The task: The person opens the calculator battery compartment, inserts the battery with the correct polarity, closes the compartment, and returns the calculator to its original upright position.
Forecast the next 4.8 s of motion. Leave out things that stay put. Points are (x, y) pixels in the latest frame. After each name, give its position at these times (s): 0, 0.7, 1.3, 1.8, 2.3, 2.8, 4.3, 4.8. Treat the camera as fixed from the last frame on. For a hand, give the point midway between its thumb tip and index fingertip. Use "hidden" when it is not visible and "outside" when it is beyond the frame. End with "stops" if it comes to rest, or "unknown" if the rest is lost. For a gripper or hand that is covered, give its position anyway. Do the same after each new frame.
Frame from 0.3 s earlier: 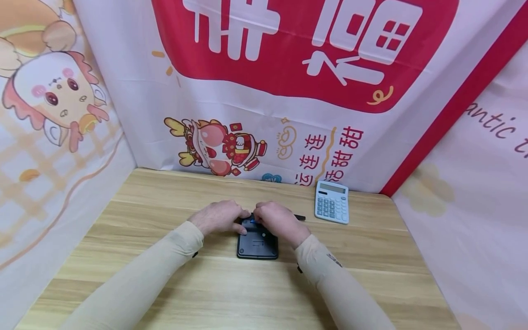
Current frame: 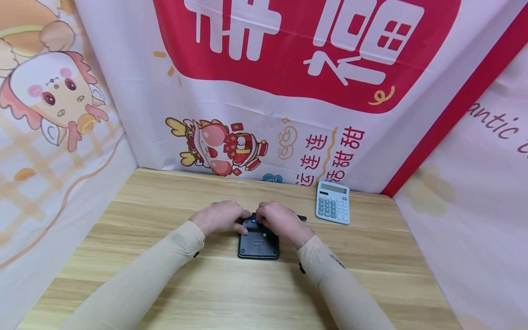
black battery cover: (301, 217) (301, 217) (301, 217) (296, 216) (297, 217) (294, 213) (272, 211) (260, 214)
right hand: (255, 222) (265, 214) (283, 210) (290, 214) (291, 219) (291, 214) (270, 211) (261, 214)

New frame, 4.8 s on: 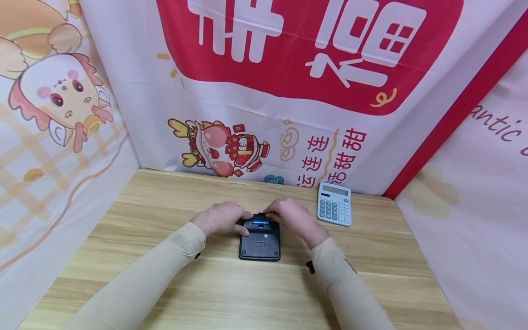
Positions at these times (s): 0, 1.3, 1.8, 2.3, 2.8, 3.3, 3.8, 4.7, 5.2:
black calculator: (260, 238) (260, 238) (260, 238) (260, 239) (259, 238) (258, 236) (259, 229) (255, 213) (255, 199)
left hand: (248, 227) (248, 227) (248, 227) (247, 228) (241, 227) (241, 232) (244, 222) (245, 207) (246, 206)
right hand: (263, 215) (256, 226) (257, 227) (262, 227) (264, 226) (264, 226) (267, 222) (265, 206) (269, 191)

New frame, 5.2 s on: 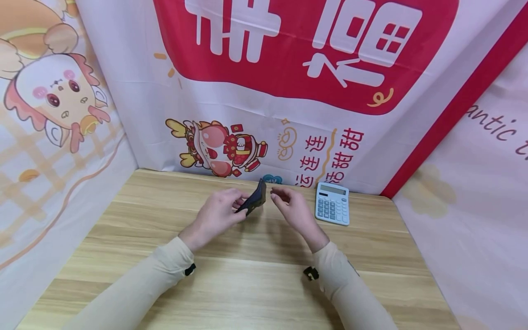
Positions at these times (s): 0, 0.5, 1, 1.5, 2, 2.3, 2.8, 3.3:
black calculator: (253, 199) (254, 194) (250, 195) (254, 199) (260, 208) (259, 213) (257, 217) (257, 200)
left hand: (244, 205) (247, 205) (251, 213) (257, 223) (248, 203) (242, 189) (246, 190) (243, 174)
right hand: (267, 191) (265, 187) (268, 192) (275, 191) (277, 190) (275, 193) (271, 195) (279, 189)

